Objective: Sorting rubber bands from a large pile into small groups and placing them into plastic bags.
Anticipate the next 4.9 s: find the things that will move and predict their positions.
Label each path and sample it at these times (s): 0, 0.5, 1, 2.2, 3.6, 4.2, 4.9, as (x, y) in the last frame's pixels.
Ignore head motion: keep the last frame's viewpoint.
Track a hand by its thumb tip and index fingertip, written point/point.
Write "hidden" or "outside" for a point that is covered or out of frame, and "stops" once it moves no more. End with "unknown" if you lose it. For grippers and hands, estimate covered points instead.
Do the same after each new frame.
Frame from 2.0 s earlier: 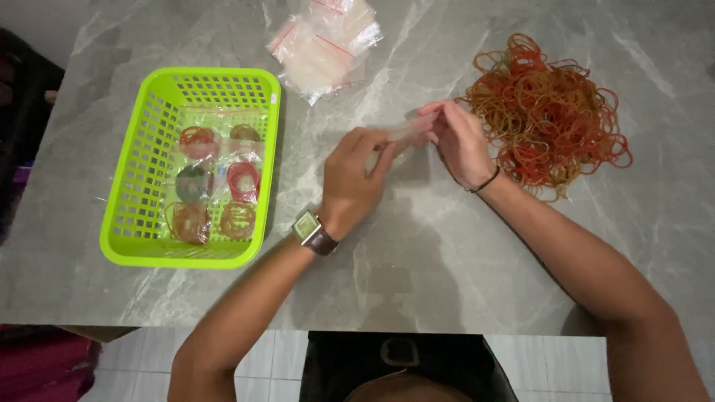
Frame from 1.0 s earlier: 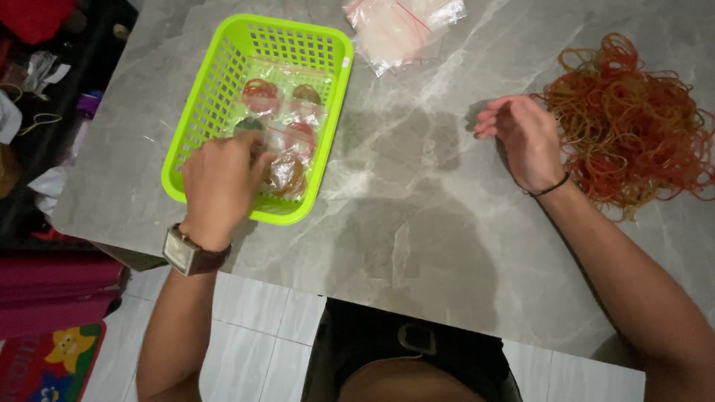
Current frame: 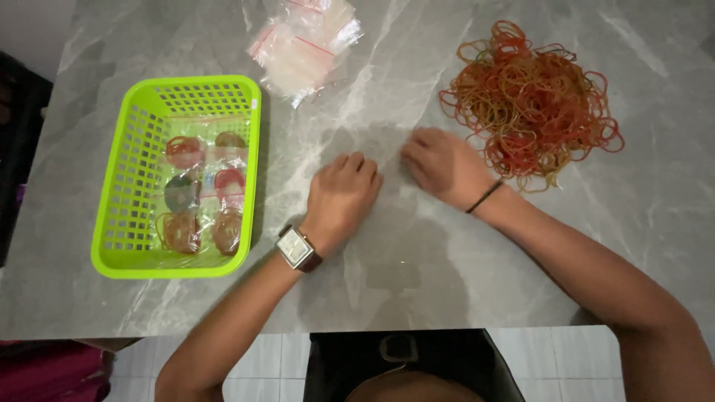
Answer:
left hand: (378, 174)/(368, 177) (366, 170)/(354, 176) stops
right hand: (407, 161)/(410, 154) (475, 124)/(484, 121) (424, 150)/(425, 148) (457, 124)/(454, 122) (486, 124)/(494, 117) (492, 125)/(500, 121) (471, 118)/(469, 118)

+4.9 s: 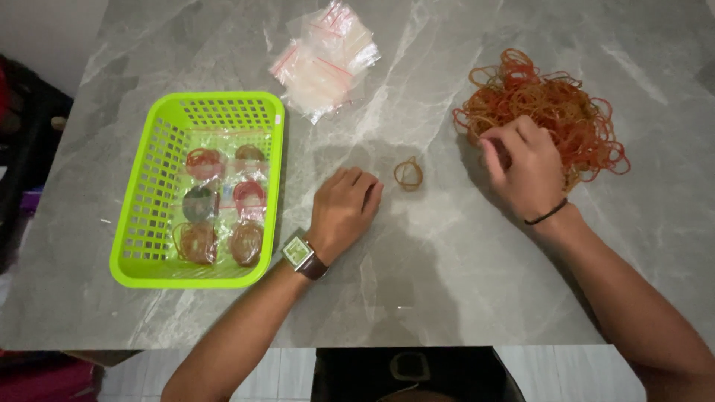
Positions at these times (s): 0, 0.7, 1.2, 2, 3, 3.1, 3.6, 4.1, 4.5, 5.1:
left hand: (380, 181)/(373, 188) (379, 182)/(372, 187) (378, 182)/(372, 188) (379, 182)/(374, 186) (378, 183)/(372, 189) (379, 182)/(374, 187) (382, 185)/(376, 187) (389, 192)/(389, 182) stops
right hand: (487, 137)/(486, 137) (422, 181)/(419, 179) (461, 162)/(460, 157) (499, 140)/(488, 137) (423, 176)/(415, 173) (419, 181)/(411, 178) (412, 188)/(412, 154) (424, 179)/(424, 159) (502, 147)/(512, 141) (518, 121)/(519, 121)

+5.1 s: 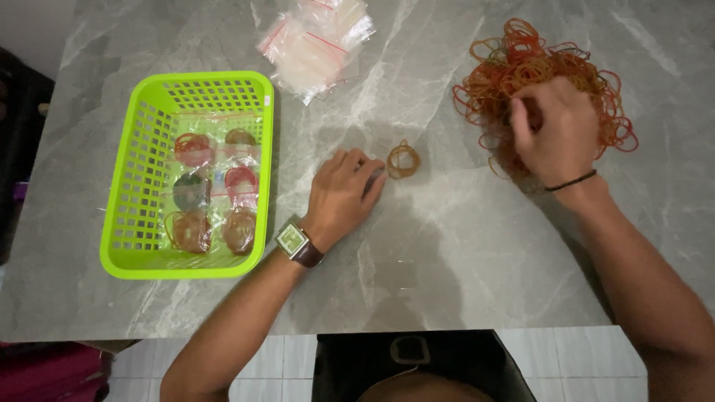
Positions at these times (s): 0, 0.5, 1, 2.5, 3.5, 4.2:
right hand: (520, 98)/(521, 98) (437, 145)/(433, 143) (427, 155)/(421, 154) (502, 119)/(507, 116) (524, 94)/(525, 98) (422, 157)/(422, 156)

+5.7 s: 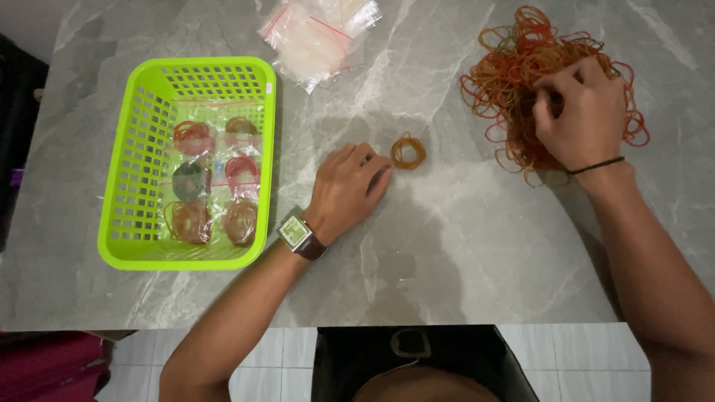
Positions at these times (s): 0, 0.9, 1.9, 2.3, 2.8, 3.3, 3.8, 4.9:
small bunch of tan rubber bands: (408, 152) (408, 152) (408, 152) (408, 152) (408, 152) (408, 152) (406, 153) (374, 142)
left hand: (387, 167)/(384, 168) (387, 169)/(384, 168) (387, 168)/(384, 168) (388, 168)/(386, 166) (387, 167)/(385, 165) (389, 168)/(388, 162) (383, 165)/(383, 155) (372, 149)/(367, 137)
right hand: (544, 94)/(541, 83) (512, 121)/(518, 118) (517, 91)/(520, 94) (477, 118)/(479, 117) (449, 138)/(448, 137) (431, 156)/(427, 158) (402, 175)/(408, 128) (384, 170)/(384, 122)

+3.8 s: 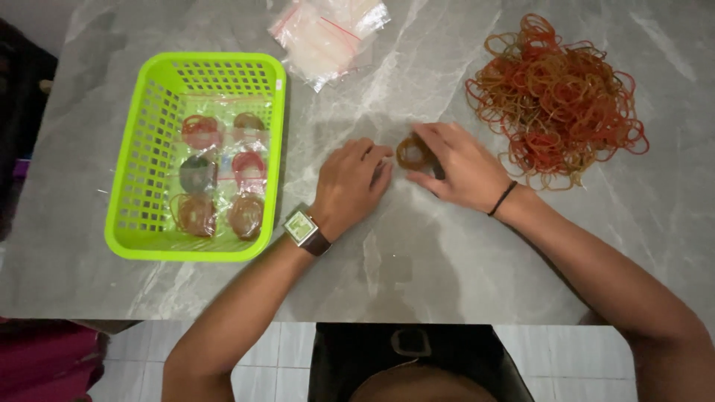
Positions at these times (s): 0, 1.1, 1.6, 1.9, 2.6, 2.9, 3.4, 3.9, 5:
small bunch of tan rubber bands: (412, 153) (381, 141) stops
left hand: (389, 164)/(389, 154) (380, 148)/(376, 135) (378, 147)/(378, 134) (381, 148)/(381, 135) (380, 150)/(382, 137) (381, 150)/(383, 137) (381, 152)/(383, 139) (385, 152)/(385, 144) (384, 157)/(383, 143)
right hand: (408, 175)/(416, 128) (390, 169)/(392, 122) (552, 150)/(545, 141) (563, 134)/(560, 130) (598, 102)/(603, 97) (564, 123)/(551, 114) (560, 113)/(556, 111) (451, 166)/(446, 164) (555, 121)/(557, 120)

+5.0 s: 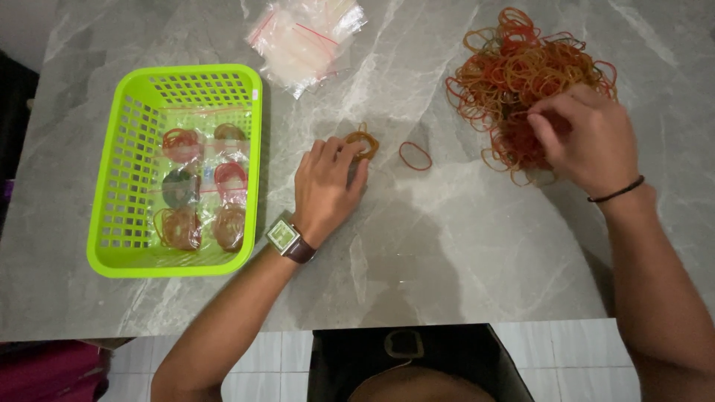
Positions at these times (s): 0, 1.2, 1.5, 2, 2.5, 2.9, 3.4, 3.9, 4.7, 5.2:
right hand: (533, 115)/(535, 114) (438, 156)/(429, 157) (433, 156)/(434, 149) (417, 155)/(422, 149) (432, 155)/(436, 149) (446, 178)/(444, 172) (538, 115)/(533, 114) (528, 152)/(514, 151) (444, 158)/(443, 156) (439, 175)/(442, 172)

